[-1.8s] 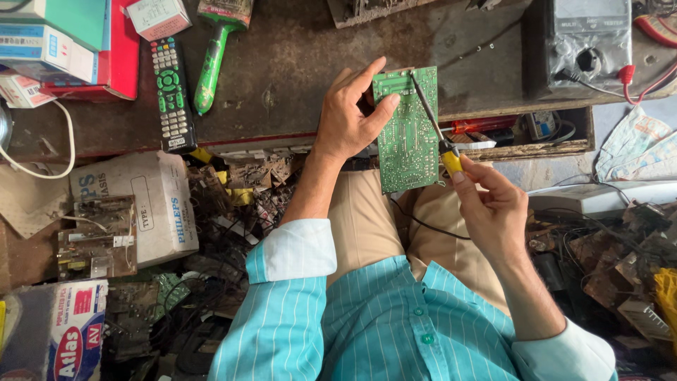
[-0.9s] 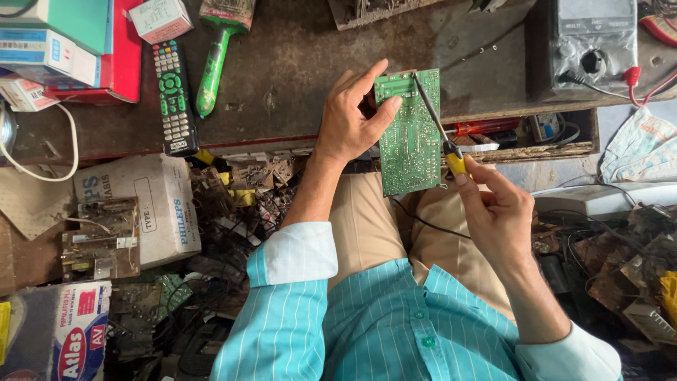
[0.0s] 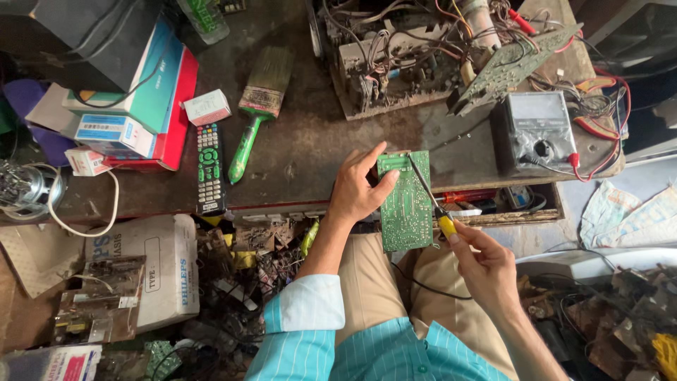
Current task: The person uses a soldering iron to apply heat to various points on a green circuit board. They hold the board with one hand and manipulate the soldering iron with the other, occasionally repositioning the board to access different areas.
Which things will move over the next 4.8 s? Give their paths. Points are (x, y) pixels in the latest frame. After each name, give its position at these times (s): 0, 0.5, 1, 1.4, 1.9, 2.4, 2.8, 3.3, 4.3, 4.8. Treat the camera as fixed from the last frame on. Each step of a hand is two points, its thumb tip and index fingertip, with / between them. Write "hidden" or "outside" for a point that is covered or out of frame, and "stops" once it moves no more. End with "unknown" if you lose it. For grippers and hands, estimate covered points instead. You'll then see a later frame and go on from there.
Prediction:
yellow-handled soldering iron: (443, 217) (444, 217) (444, 218) (443, 218) (444, 219) (443, 218) (443, 219) (443, 218) (441, 218) (454, 200)
right hand: (454, 239)/(454, 222) (456, 238)/(456, 221) (455, 238)/(455, 222) (454, 238)/(454, 223) (455, 240)/(454, 224) (455, 238)/(454, 222) (454, 239)/(452, 223) (454, 239)/(456, 224) (453, 238)/(449, 225) (462, 221)/(465, 204)

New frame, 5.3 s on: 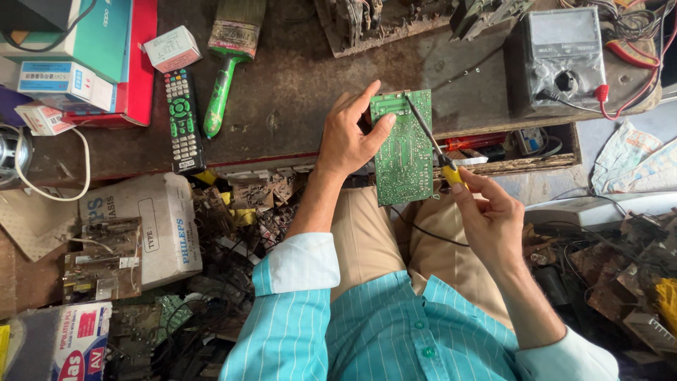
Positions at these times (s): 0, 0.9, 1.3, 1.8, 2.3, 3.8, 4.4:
yellow-handled soldering iron: (447, 167) (461, 163) (450, 165) (446, 165) (453, 164) (464, 152) (472, 153)
right hand: (458, 187)/(460, 171) (470, 184)/(474, 165) (461, 187)/(463, 169) (459, 185)/(457, 170) (462, 185)/(468, 167) (473, 173)/(475, 157) (477, 175)/(484, 156)

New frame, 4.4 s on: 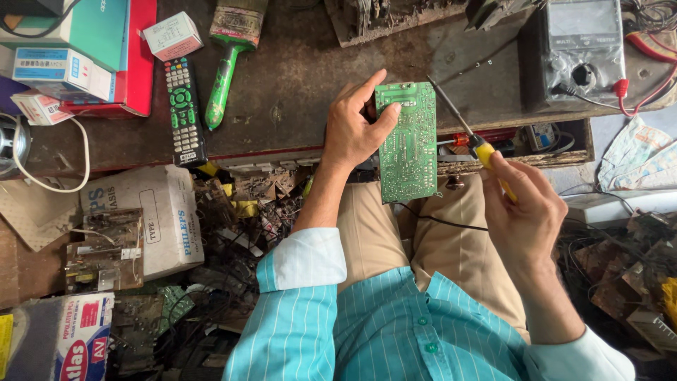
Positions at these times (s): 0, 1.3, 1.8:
yellow-handled soldering iron: (480, 148) (448, 166) (452, 165)
right hand: (485, 171)/(493, 152) (459, 188)/(460, 171) (464, 185)/(462, 171)

